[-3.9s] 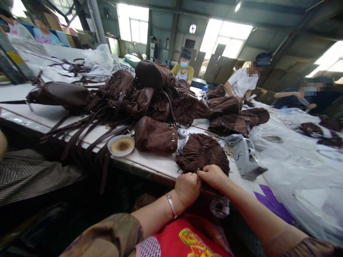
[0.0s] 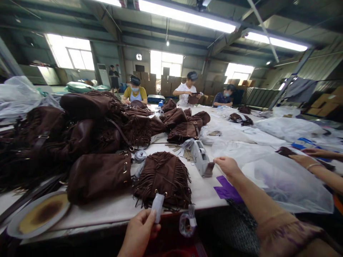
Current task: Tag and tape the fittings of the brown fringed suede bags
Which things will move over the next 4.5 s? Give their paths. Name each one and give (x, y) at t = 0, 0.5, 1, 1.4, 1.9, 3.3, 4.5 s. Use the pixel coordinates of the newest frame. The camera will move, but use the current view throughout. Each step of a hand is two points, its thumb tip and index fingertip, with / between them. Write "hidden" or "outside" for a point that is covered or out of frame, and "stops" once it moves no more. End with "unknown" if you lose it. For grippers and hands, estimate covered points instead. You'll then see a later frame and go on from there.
brown fringed suede bag with white-wrapped fitting: (162, 180) (161, 182) (158, 183) (155, 185) (156, 184) (162, 183) (164, 184)
left hand: (158, 210)/(158, 215) (157, 210)/(155, 215) (153, 219)/(151, 222) (151, 224)/(148, 212) (151, 223)/(153, 220) (154, 220)/(153, 217) (154, 209)/(156, 216)
right hand: (213, 161)/(214, 163) (209, 174)/(212, 179) (143, 220)/(147, 230) (153, 218)/(157, 226) (154, 217)/(156, 227) (155, 218)/(162, 229) (157, 217)/(163, 225)

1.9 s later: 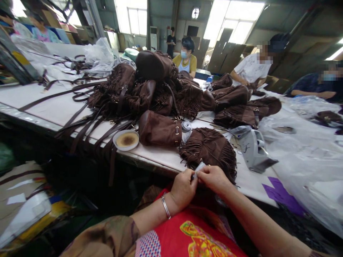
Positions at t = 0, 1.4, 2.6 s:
brown fringed suede bag with white-wrapped fitting: (209, 151) (213, 152) (216, 153)
left hand: (197, 177)/(197, 176) (201, 176)/(199, 174) (200, 169)/(201, 175)
right hand: (198, 174)/(200, 182) (202, 175)/(204, 186) (207, 175)/(207, 183)

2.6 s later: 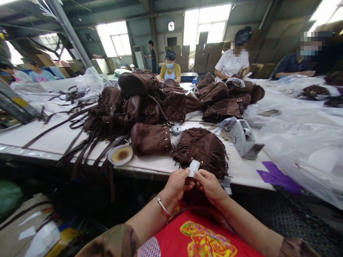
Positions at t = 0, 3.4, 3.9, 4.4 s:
brown fringed suede bag with white-wrapped fitting: (200, 151) (222, 109) stops
brown fringed suede bag with plastic-sleeved strap: hidden (253, 46) (242, 54) (205, 102)
left hand: (190, 168)/(192, 174) (250, 27)/(248, 29) (231, 41)/(228, 49) (211, 124)/(208, 124)

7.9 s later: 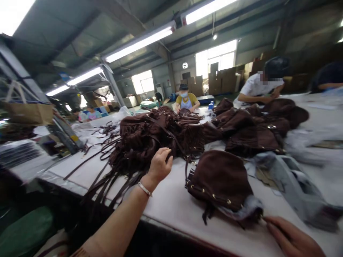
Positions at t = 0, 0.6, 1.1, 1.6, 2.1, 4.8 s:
brown fringed suede bag with plastic-sleeved strap: (222, 184) (221, 178) (210, 179) (208, 182) (205, 178) (211, 175)
left hand: (172, 157)/(174, 151) (207, 190)/(212, 186) (192, 179)/(195, 179) unknown
right hand: (268, 229)/(264, 221) (241, 217)/(229, 205) outside outside (222, 204)/(217, 189) (254, 228)/(245, 220)

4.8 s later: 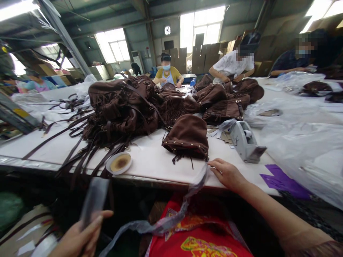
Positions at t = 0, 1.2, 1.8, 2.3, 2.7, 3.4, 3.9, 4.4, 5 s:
brown fringed suede bag with plastic-sleeved strap: (187, 137) (186, 136) (185, 136) (184, 137) (184, 135) (185, 133) (186, 133) (187, 132) (190, 131)
right hand: (213, 166)/(208, 163) (209, 151)/(209, 154) (209, 158)/(209, 160) (208, 159)/(207, 158) (208, 154)/(208, 156) (212, 146)/(212, 149) (212, 149)/(211, 150) (217, 148)/(213, 145) (226, 166)/(226, 170)

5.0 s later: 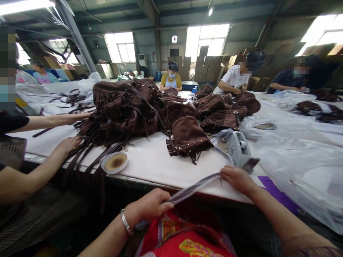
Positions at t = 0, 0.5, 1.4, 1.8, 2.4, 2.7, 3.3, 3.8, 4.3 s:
brown fringed suede bag with plastic-sleeved strap: (189, 136) (189, 138) (187, 138) (186, 138) (186, 137) (183, 137) (182, 139) (181, 135) (187, 136)
left hand: (174, 206)/(169, 214) (182, 195)/(180, 197) (152, 173)/(151, 175) (157, 162)/(149, 156) (151, 159)/(152, 160) (159, 156)/(161, 159) (155, 146)/(160, 148) (173, 157)/(177, 161) (173, 195)/(172, 199)
right hand: (220, 174)/(220, 178) (189, 190)/(189, 191) (200, 179)/(202, 183) (193, 187)/(192, 192) (185, 189)/(184, 192) (176, 174)/(175, 170) (163, 180)/(162, 185) (178, 155)/(173, 153) (227, 115)/(225, 121)

